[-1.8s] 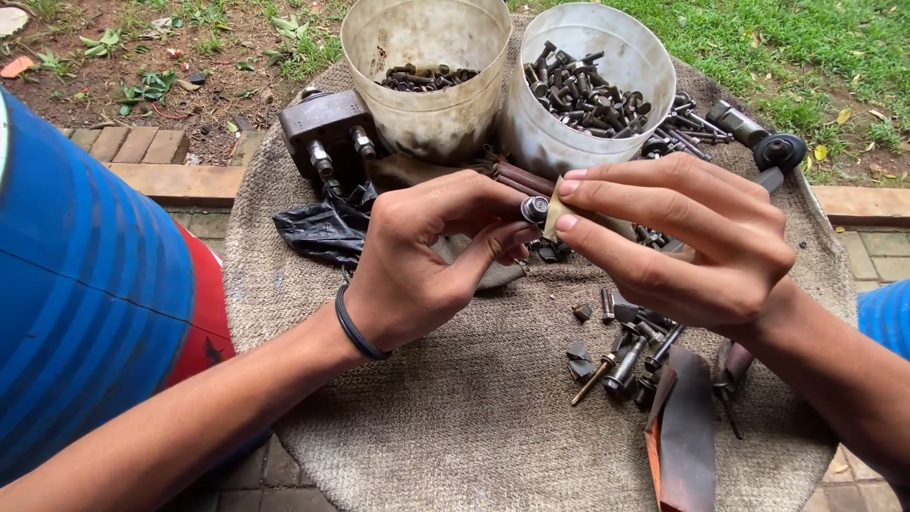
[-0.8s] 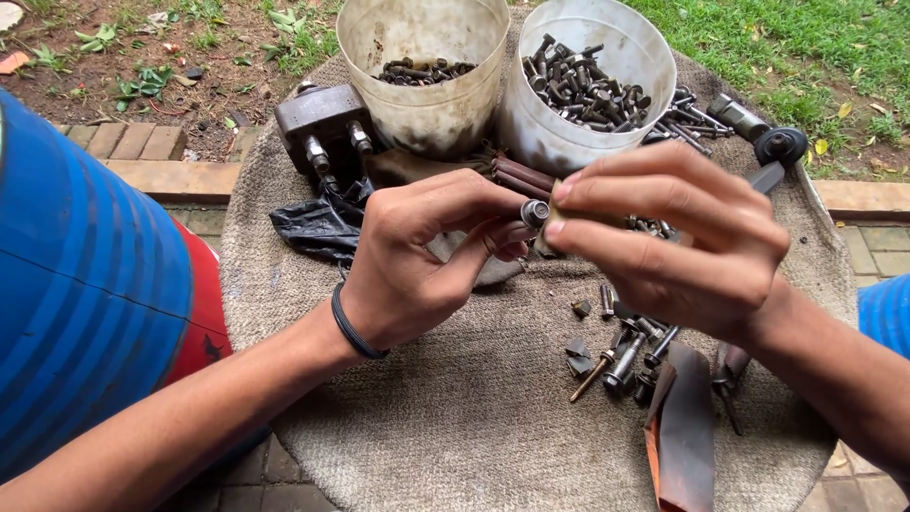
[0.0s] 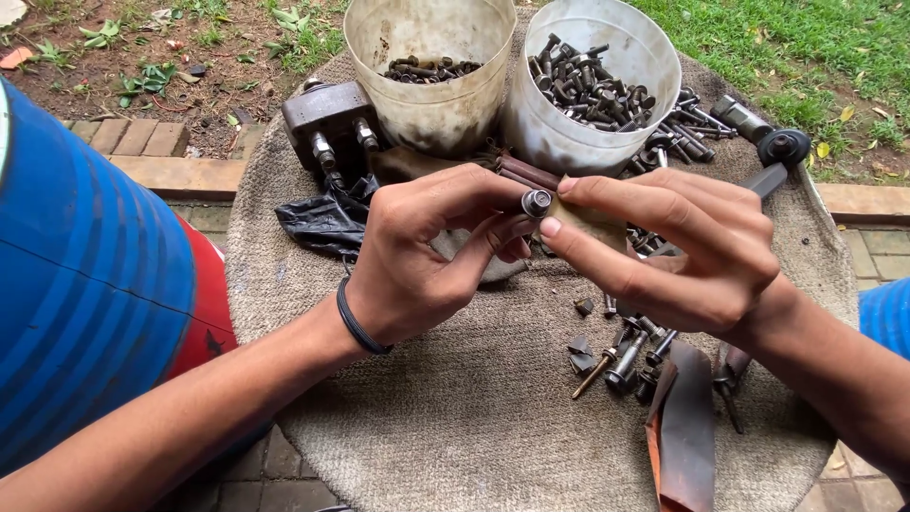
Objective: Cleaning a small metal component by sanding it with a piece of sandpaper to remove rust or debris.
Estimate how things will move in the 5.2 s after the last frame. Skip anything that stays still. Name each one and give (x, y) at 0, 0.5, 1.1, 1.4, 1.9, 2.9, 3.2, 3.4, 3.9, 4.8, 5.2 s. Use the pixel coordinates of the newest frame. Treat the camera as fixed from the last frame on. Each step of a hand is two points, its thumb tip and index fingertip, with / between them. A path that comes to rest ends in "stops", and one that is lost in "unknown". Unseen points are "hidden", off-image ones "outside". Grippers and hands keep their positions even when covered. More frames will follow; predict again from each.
small olive-tan sandpaper piece: (589, 225) (601, 205) (596, 201) (591, 190) (595, 195) (598, 196) (604, 191) (601, 193) (603, 193) (579, 219) (601, 199)
left hand: (523, 216)/(536, 211) (522, 220)/(544, 212) (536, 231)/(537, 217) (531, 226)/(539, 215) (532, 226)/(538, 215) (528, 229)/(537, 204) (525, 219)/(534, 207) (536, 231)/(548, 207) (532, 219)/(546, 215) (536, 228)/(559, 218) (531, 217)/(552, 212)
right hand: (571, 227)/(547, 231) (588, 210)/(563, 216) (586, 207)/(569, 212) (586, 208)/(561, 207) (574, 197)/(557, 214) (577, 200)/(557, 216) (579, 196)/(559, 212) (578, 196)/(556, 211) (577, 199)/(556, 209) (553, 229)/(545, 236) (585, 215)/(556, 217)

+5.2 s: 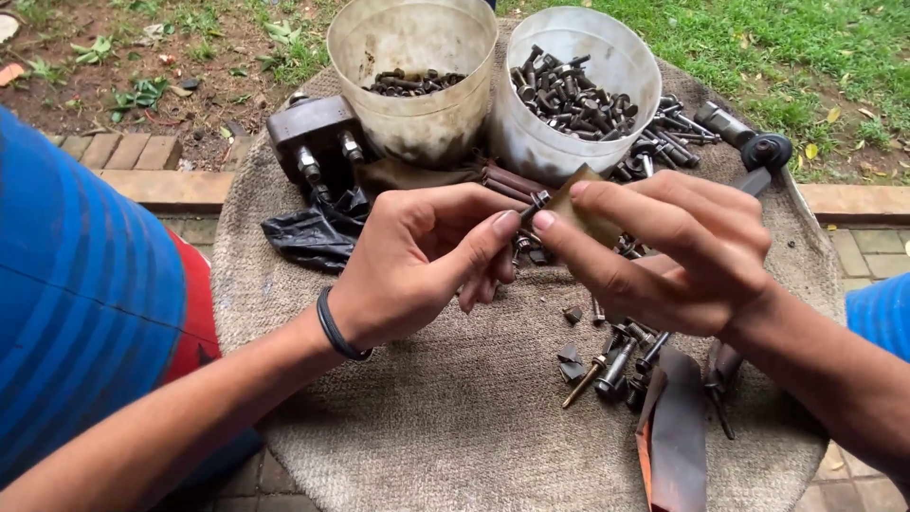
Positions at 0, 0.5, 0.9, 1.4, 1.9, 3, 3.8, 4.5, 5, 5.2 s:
flanged steel bolt: (528, 215) (527, 217) (529, 217) (529, 216) (523, 215) (533, 245) stops
small olive-tan sandpaper piece: (582, 210) (580, 219) (558, 243) (559, 243) (615, 200) (577, 232) (576, 255) (586, 247) (583, 260) (575, 276)
left hand: (513, 230)/(535, 223) (516, 229)/(531, 242) (517, 243)/(530, 236) (513, 236)/(541, 238) (522, 240)/(532, 235) (516, 241)/(539, 242) (516, 241)/(530, 241) (518, 244)/(534, 241) stops
right hand: (567, 226)/(538, 229) (544, 220)/(540, 232) (533, 244)/(525, 258) (530, 253)/(525, 259) (590, 201)/(572, 214) (580, 244)/(586, 239) (553, 243)/(552, 255) (555, 233)/(553, 250) (554, 252)/(552, 261) (537, 277)/(543, 278)

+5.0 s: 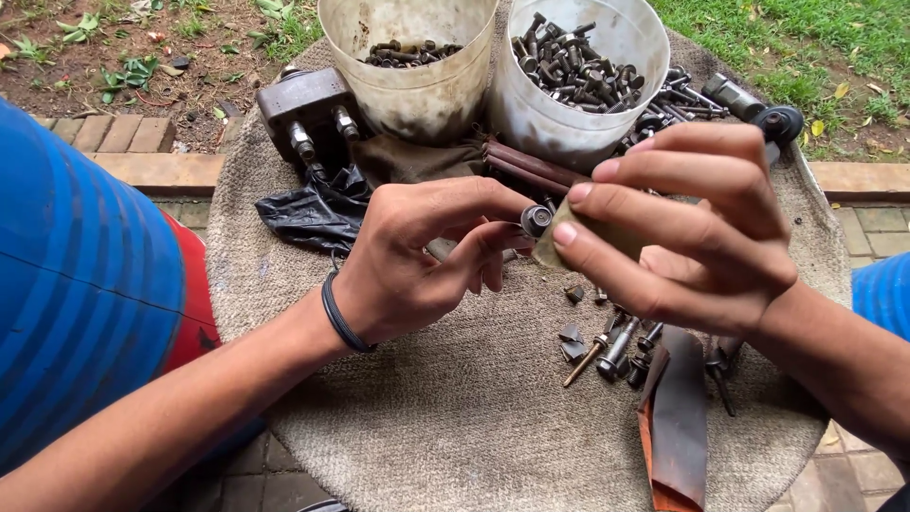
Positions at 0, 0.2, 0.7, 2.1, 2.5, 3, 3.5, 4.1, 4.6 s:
small olive-tan sandpaper piece: (586, 236) (577, 253) (573, 258) (583, 239) (560, 299) (583, 243) (593, 237) (589, 231) (591, 228)
right hand: (556, 229)/(554, 238) (538, 255)/(544, 256) (538, 256)/(539, 264) (546, 228)/(549, 240) (551, 290)/(526, 307) (549, 237)/(552, 250) (561, 225)/(560, 248) (560, 222)/(555, 237) (571, 221)/(555, 234)

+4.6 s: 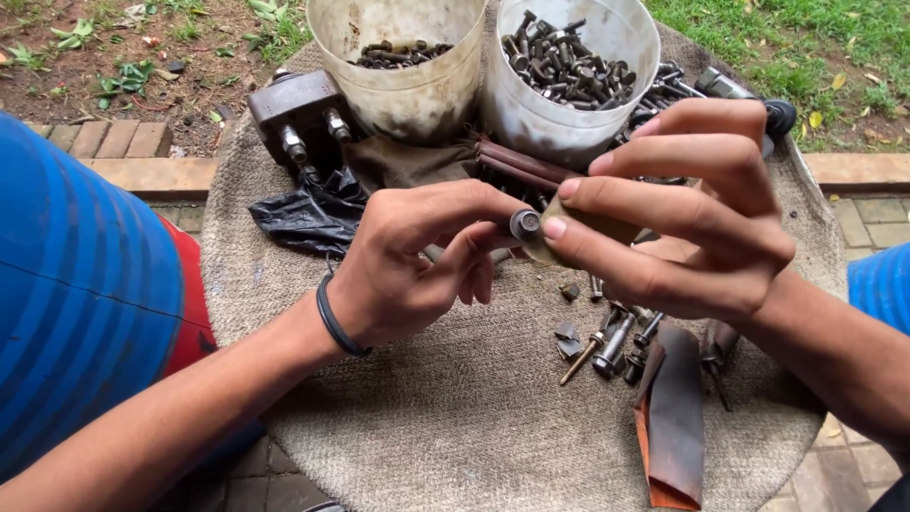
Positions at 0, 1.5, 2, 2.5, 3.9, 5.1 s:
small olive-tan sandpaper piece: (579, 228) (572, 244) (575, 259) (564, 267) (576, 244) (576, 251)
left hand: (501, 223)/(526, 225) (511, 230)/(519, 228) (512, 232)/(531, 233) (512, 235)/(535, 231) (511, 244)/(524, 237) (496, 242)/(530, 235)
right hand: (559, 220)/(543, 234) (538, 238)/(537, 251) (550, 259)/(542, 272) (535, 264)/(530, 279) (549, 236)/(541, 257) (544, 249)/(539, 264)

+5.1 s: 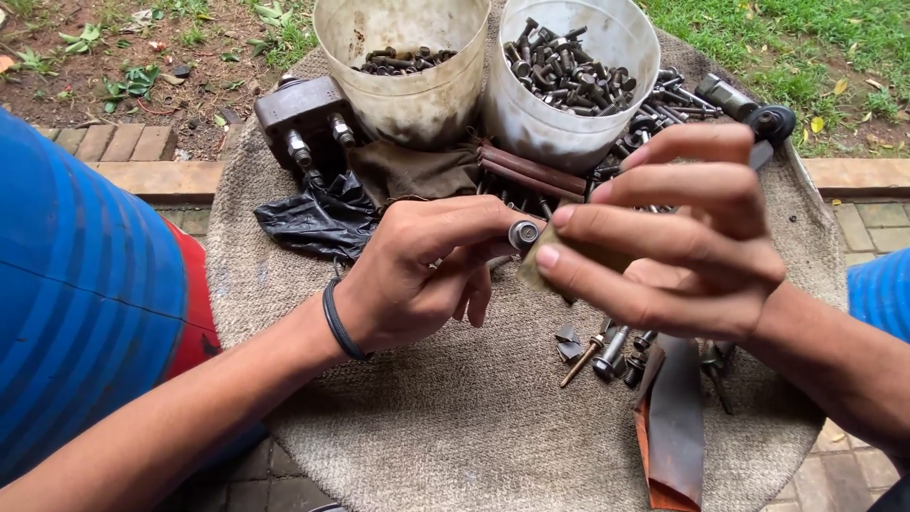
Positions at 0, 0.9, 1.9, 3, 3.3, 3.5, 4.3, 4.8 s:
left hand: (496, 245)/(529, 238) (503, 247)/(525, 244) (514, 243)/(515, 242) (522, 258)/(508, 243) (521, 259)/(507, 240) (522, 257)/(509, 243) (522, 259)/(498, 248) (521, 258)/(498, 248)

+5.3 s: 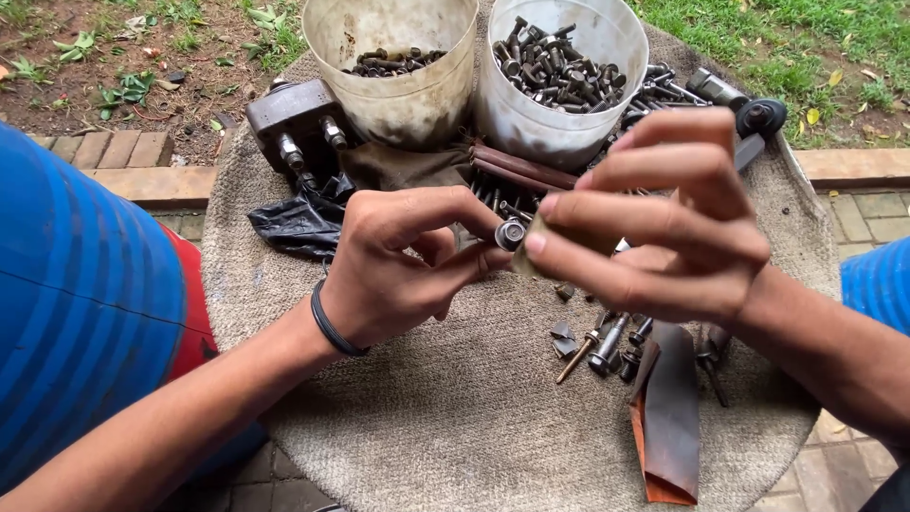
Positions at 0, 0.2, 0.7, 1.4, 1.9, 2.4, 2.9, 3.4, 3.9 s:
flanged steel bolt: (509, 236) (512, 238) (509, 241) (512, 236) (514, 232) (524, 249) (505, 202) (499, 194) (501, 203)
small olive-tan sandpaper piece: (562, 243) (556, 264) (553, 265) (559, 251) (562, 243) (578, 136) (533, 175) (537, 219) (536, 227)
left hand: (515, 254)/(497, 246) (514, 255)/(499, 251) (512, 248)/(510, 245) (495, 242)/(517, 239) (502, 247)/(520, 246) (510, 242)/(533, 238) (491, 211)/(508, 196) (474, 201)/(497, 198) (451, 214)/(503, 197)
right hand: (530, 250)/(526, 250) (521, 264)/(522, 275) (524, 260)/(520, 277) (527, 260)/(522, 261) (540, 239)/(525, 252) (563, 118)/(551, 128) (533, 173)/(524, 172) (527, 229)/(502, 226) (533, 239)/(501, 233)

